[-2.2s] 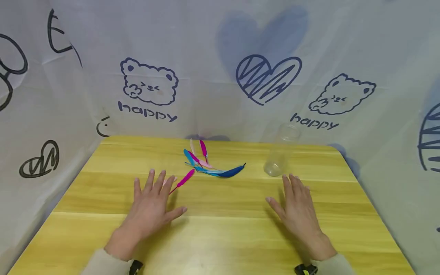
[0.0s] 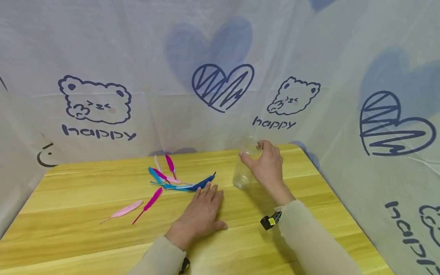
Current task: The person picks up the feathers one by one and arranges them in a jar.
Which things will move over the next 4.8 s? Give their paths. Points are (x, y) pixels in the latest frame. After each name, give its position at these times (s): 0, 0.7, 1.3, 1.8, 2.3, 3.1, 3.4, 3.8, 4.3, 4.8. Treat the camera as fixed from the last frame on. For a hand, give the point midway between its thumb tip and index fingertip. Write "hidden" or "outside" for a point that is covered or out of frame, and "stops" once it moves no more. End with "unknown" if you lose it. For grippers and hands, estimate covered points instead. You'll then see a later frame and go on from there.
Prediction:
clear plastic jar: (245, 163) (234, 182) (216, 200) (210, 206) stops
right hand: (246, 149) (233, 169) (215, 185) (210, 195) stops

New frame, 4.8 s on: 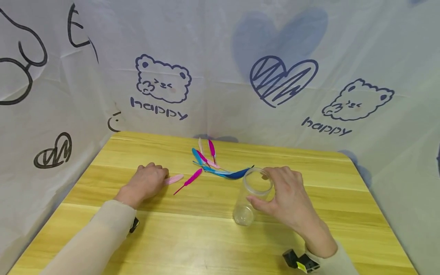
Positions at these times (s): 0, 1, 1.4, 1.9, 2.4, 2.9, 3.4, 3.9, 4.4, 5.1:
light pink feather: (173, 180) (172, 182) (179, 171) (186, 165) (207, 158) (241, 160) (283, 160) (281, 172) (265, 174) hidden
left hand: (166, 178) (165, 180) (171, 170) (180, 166) (199, 158) (229, 157) (266, 160) (263, 170) (250, 172) (248, 171)

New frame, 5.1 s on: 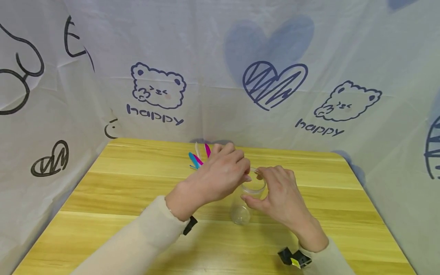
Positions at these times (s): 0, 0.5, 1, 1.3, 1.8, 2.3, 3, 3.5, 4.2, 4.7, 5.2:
magenta feather: (188, 181) (188, 181) (188, 181) (188, 181) (188, 181) (188, 181) (180, 181) (182, 183) (183, 186) (182, 184) (187, 170)
left hand: (243, 173) (242, 173) (213, 167) (198, 172) (182, 183) (188, 198) (172, 185) (177, 179) (177, 180) (176, 179) (182, 170)

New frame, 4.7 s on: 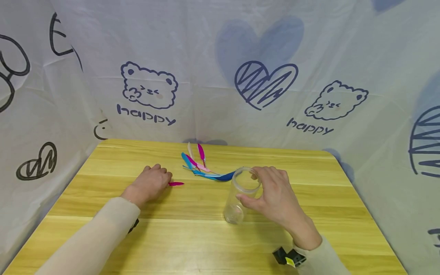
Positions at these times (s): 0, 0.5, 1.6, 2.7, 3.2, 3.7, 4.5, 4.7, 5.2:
magenta feather: (175, 184) (179, 170) (213, 157) (265, 163) (256, 169) (251, 172) (236, 208) stops
left hand: (168, 180) (175, 170) (205, 159) (252, 165) (242, 170) (242, 173) (241, 172) (240, 171) (210, 151)

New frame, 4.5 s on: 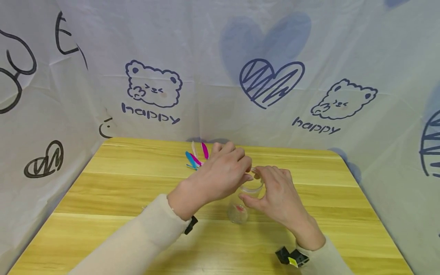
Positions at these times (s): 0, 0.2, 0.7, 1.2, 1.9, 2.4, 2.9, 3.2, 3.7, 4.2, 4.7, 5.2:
pale blue feather: (213, 173) (213, 173) (213, 173) (213, 173) (213, 173) (210, 179) (198, 186) stops
turquoise feather: (211, 176) (211, 176) (211, 176) (211, 176) (211, 176) (211, 182) (196, 189) stops
left hand: (245, 172) (244, 171) (214, 151) (188, 158) (198, 171) (194, 179) (179, 193) (174, 189) (185, 185) stops

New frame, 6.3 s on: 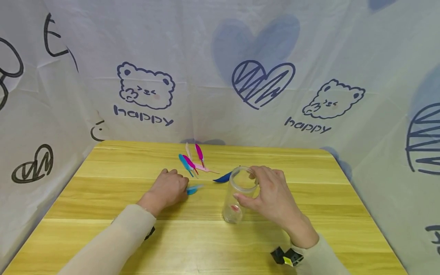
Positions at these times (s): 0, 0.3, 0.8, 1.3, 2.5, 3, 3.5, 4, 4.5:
pale blue feather: (196, 187) (195, 186) (197, 179) (197, 172) (230, 153) (249, 156) (258, 165) (250, 166) (250, 165)
left hand: (183, 188) (185, 187) (187, 179) (189, 173) (219, 157) (236, 157) (244, 166) (237, 170) (237, 169)

